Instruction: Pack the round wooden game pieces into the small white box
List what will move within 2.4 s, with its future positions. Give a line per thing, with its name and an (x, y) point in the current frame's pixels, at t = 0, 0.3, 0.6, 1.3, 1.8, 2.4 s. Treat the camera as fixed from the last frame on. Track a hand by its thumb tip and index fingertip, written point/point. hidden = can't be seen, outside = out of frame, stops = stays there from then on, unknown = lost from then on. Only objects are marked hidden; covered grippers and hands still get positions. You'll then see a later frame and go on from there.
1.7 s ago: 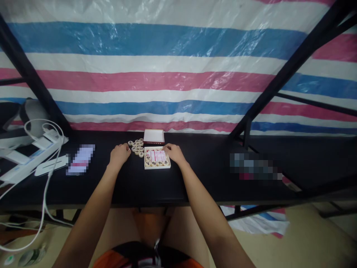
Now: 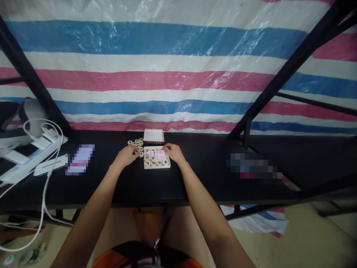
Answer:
round wooden game piece: (136, 152) (136, 152) (136, 151) (158, 157) (157, 157) hidden
left hand: (139, 153)/(138, 153) (137, 152)/(139, 154) (135, 154)/(137, 152) (162, 159)/(162, 159) (160, 158)/(160, 160) (162, 162)/(162, 161)

